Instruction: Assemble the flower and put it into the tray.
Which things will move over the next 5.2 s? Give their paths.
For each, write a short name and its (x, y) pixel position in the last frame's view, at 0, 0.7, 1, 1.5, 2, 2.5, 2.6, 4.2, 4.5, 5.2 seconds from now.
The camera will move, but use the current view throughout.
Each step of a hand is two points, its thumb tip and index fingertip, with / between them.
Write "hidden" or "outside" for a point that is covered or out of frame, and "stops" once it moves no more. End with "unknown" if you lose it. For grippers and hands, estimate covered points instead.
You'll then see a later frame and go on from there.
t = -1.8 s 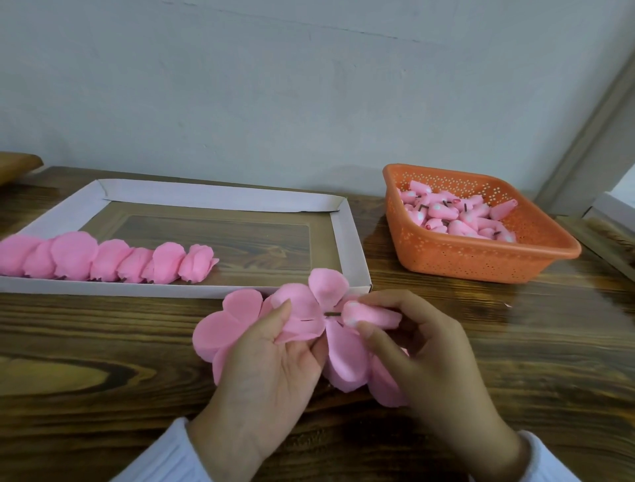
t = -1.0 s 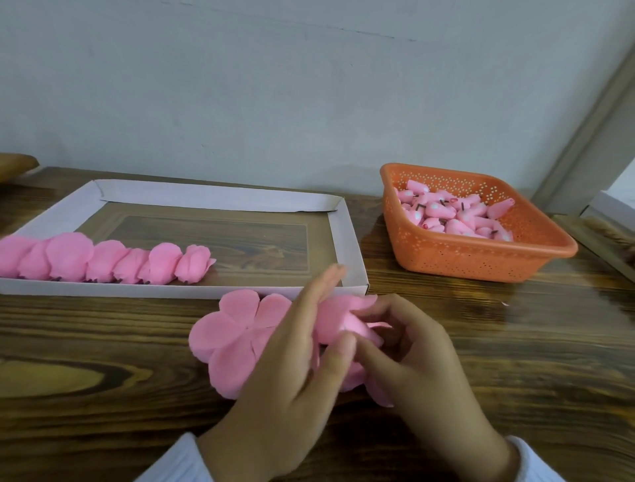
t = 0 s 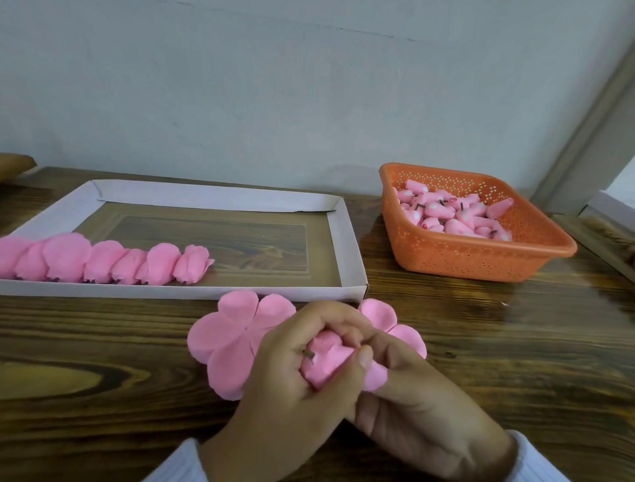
pink rose bud with stem: (339, 364) (343, 361) (341, 361) (346, 358) (341, 324) (348, 336) (345, 333) (402, 291) stops
pink five-petal layer: (335, 362) (343, 361) (341, 361) (346, 362) (341, 324) (348, 336) (345, 333) (402, 291) stops
left hand: (367, 347)/(373, 333) (368, 375)/(375, 305) (374, 369)/(377, 298) (378, 370)/(374, 277) (370, 337)/(365, 310) (366, 347)/(355, 269) (359, 340)/(349, 273) unknown
right hand: (333, 367)/(295, 337) (326, 373)/(314, 340) (338, 354)/(333, 344) (336, 354)/(338, 349) (351, 292)/(356, 304) (337, 339)/(330, 311) (344, 338)/(331, 292) (369, 287)/(357, 296) (366, 287)/(355, 306) (366, 288)/(358, 309)

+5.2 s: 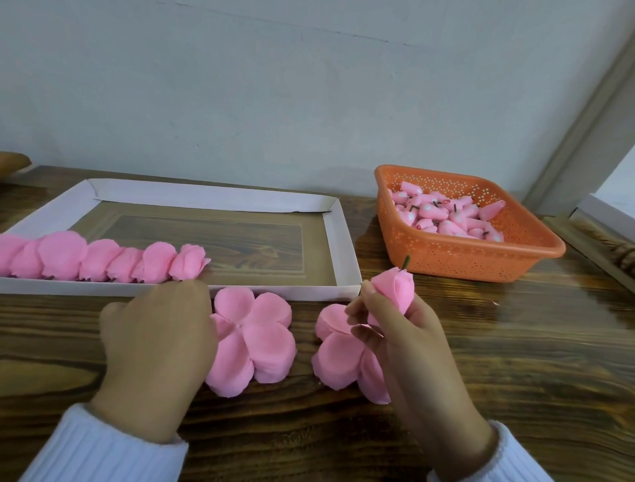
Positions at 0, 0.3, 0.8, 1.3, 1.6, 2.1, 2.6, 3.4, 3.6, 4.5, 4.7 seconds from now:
pink rose bud with stem: (393, 291) (391, 292) (375, 297) (374, 299) (374, 299) (330, 333) (324, 321) (331, 333) (332, 336) (325, 330) (328, 339)
pink five-petal layer: (393, 291) (391, 292) (375, 297) (374, 299) (374, 299) (330, 333) hidden hidden hidden hidden hidden
pink five-petal layer: (245, 330) (260, 309) (298, 307) (253, 325) (243, 289) (307, 285) (327, 314) (344, 344) (342, 340) (326, 329) (326, 339)
pink five-petal layer: hidden (260, 324) (305, 327) (226, 361) (215, 338) stops
left hand: (208, 308)/(202, 311) (242, 272)/(242, 279) (288, 294)/(278, 271) (218, 290)/(224, 309) (203, 246)/(227, 264) (274, 248)/(282, 266) (295, 276)/(311, 297) (340, 306)/(365, 298) (374, 353)/(373, 313) (343, 331)/(344, 291) (362, 353)/(344, 261)
right hand: (360, 286)/(352, 306) (355, 291)/(346, 303) (343, 300)/(323, 297) (338, 299)/(329, 301) (339, 296)/(327, 308) (292, 342)/(314, 369) (301, 334)/(321, 375) (329, 381)/(308, 336) (338, 422)/(322, 386) (317, 328)/(310, 304) (324, 320)/(317, 312)

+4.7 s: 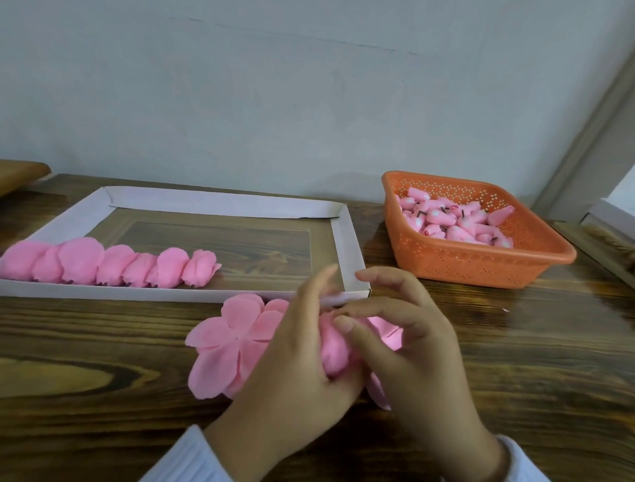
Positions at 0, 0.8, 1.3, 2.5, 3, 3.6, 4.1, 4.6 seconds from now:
pink rose bud with stem: (337, 344) (342, 358) (348, 344) hidden hidden (333, 336) (335, 340) (342, 352)
pink five-petal layer: (337, 344) (342, 358) (348, 344) hidden hidden hidden hidden hidden
left hand: (370, 358)/(352, 267) (377, 379)/(383, 282) (380, 376)/(382, 298) unknown
right hand: (333, 325)/(327, 318) (335, 341)/(328, 336) (357, 315)/(349, 320) unknown

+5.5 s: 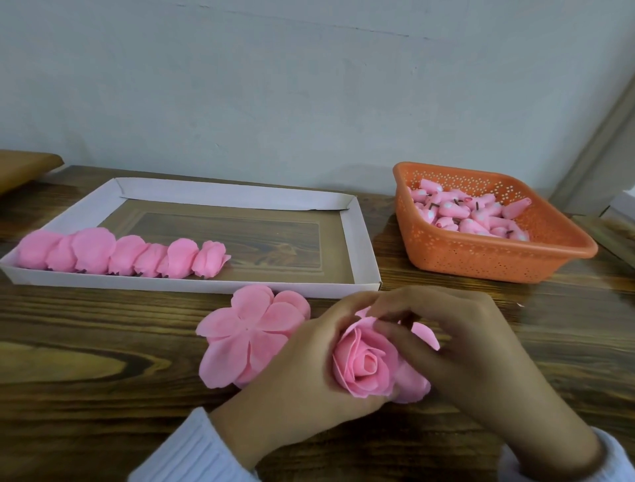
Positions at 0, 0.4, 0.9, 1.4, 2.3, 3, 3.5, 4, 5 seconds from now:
pink rose bud with stem: (365, 359) (371, 367) (368, 367) (368, 364) (352, 337) (353, 345) (359, 345) (357, 336) (352, 327)
left hand: (408, 388)/(405, 314) (412, 385)/(418, 312) (406, 413)/(421, 348) (403, 415)/(394, 309) (386, 391)/(410, 341) (383, 401)/(409, 353) (386, 370)/(409, 355) (373, 330)/(403, 332) (396, 373)/(402, 328)
right hand: (368, 331)/(362, 322) (369, 330)/(360, 326) (386, 329)/(373, 329) (379, 357)/(360, 343) (388, 357)/(371, 351) (367, 374)/(362, 362) (369, 357)/(360, 360) (363, 377)/(360, 350) (359, 355)/(365, 314)

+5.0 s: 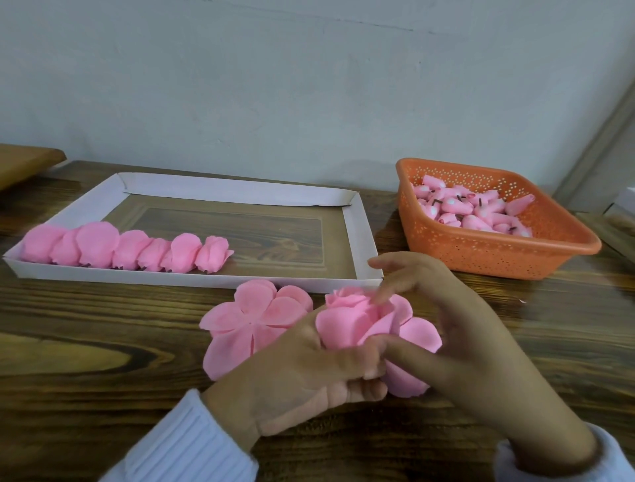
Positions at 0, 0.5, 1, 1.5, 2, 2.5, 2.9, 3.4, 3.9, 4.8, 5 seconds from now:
pink rose bud with stem: (355, 321) (357, 322) (348, 327) (343, 309) (346, 315) (352, 314) (353, 312) (353, 316) (346, 312) (340, 320) (316, 309)
right hand: (362, 348)/(368, 308) (339, 349)/(329, 293) (349, 341)/(341, 311) (355, 334)/(350, 317) (353, 339)/(352, 324) (328, 335)/(331, 336) (345, 342)/(341, 337) (348, 332)/(353, 303) (373, 296)/(365, 279) (368, 302)/(338, 273) (344, 315)/(314, 300)

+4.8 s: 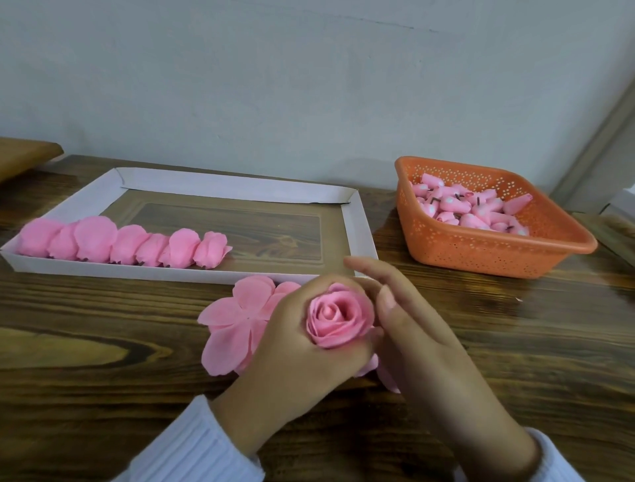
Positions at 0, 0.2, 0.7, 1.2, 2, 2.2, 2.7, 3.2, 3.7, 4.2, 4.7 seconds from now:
pink rose bud with stem: (339, 315) (315, 304) (321, 306) (311, 303) (318, 308) (315, 311) (306, 308) (320, 312) (255, 204) (246, 211) (244, 261)
left hand: (387, 346)/(393, 313) (374, 313)/(372, 304) (376, 317)/(381, 311) (380, 318)/(357, 318) (386, 319)/(370, 327) (379, 312)/(359, 337) (371, 307)/(351, 334) (380, 313)/(374, 329) (292, 167)/(286, 224) (255, 197)/(244, 228) (255, 243)/(241, 257)
right hand: (367, 297)/(338, 268) (343, 310)/(313, 295) (331, 306)/(290, 308) (332, 319)/(294, 300) (331, 313)/(292, 309) (331, 320)/(290, 314) (327, 330)/(292, 309) (334, 320)/(298, 309) (367, 301)/(302, 320) (364, 293)/(310, 315) (346, 308)/(313, 330)

